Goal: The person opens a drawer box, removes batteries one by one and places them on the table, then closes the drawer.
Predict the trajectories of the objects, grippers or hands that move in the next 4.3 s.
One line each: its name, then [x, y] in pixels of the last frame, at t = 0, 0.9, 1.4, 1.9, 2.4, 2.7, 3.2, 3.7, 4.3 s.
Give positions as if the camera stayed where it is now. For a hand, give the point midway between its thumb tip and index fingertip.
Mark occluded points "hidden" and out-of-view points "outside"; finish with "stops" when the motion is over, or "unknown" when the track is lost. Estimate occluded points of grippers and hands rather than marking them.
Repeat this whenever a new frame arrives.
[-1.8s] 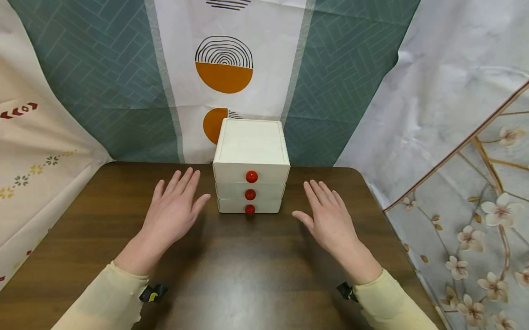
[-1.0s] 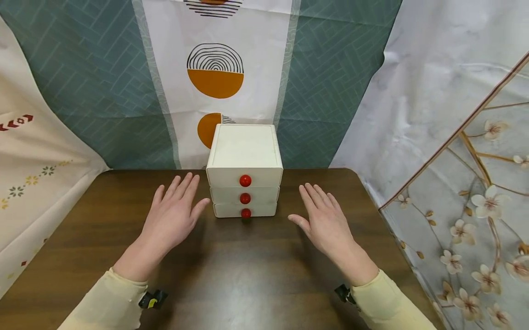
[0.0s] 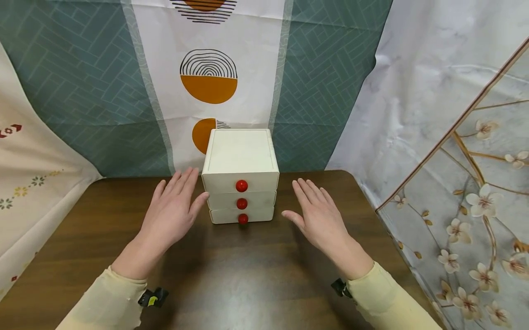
left hand: [199, 183] [209, 172] [210, 175] [209, 169] [212, 153] [210, 152] stops
right hand: [287, 199] [277, 185] [271, 185] stops

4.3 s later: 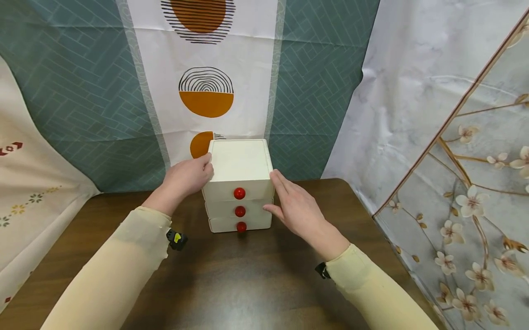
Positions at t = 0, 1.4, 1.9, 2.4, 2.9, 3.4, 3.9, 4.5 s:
right hand: [265, 191] [251, 199] [243, 202] [236, 198] [234, 197] [234, 198] [233, 198] [233, 205]

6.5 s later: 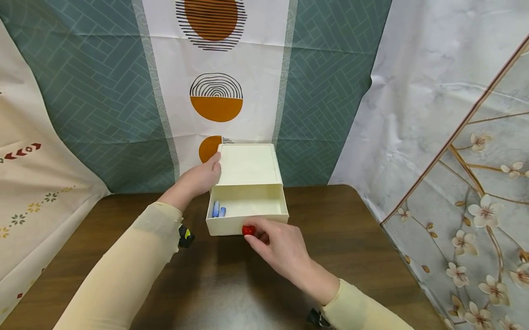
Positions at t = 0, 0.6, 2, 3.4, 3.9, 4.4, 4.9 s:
cream drawer with red knob: [247, 212] [247, 214] [246, 225] stops
right hand: [242, 234] [243, 239] [244, 237] [225, 212] [218, 216] [217, 220] [218, 223]

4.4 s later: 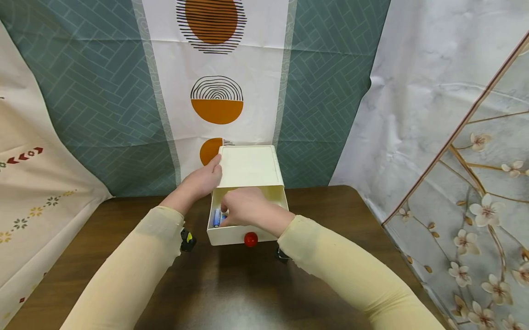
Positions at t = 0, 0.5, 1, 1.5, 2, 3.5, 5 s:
light blue battery: [223, 218] [223, 218] [223, 217] [223, 217] [224, 217] [243, 202] [296, 191]
right hand: [219, 222] [219, 224] [219, 222] [220, 221] [221, 222] [240, 208] [295, 193]

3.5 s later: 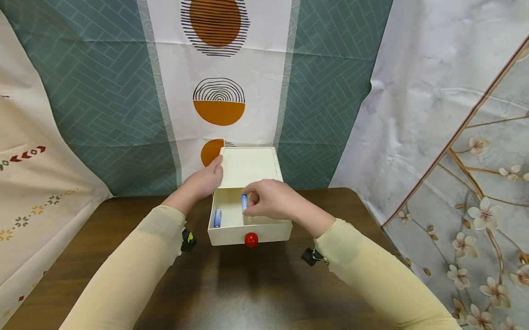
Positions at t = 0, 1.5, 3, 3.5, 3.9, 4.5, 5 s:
light blue battery: [245, 203] [297, 193] [313, 214] [311, 216] [307, 215] stops
right hand: [241, 208] [296, 195] [311, 216] [309, 218] [303, 216] stops

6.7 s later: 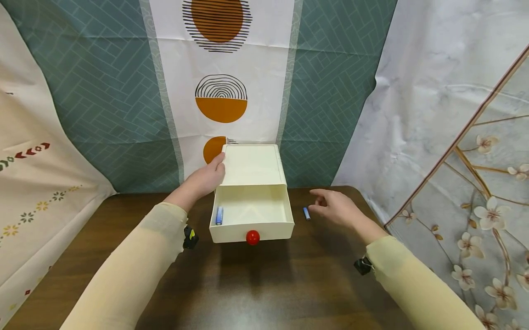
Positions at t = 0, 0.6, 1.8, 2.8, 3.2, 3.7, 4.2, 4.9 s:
right hand: [307, 200] [298, 197] [260, 202] [232, 211] [224, 211] [222, 218] [217, 218] [215, 220]

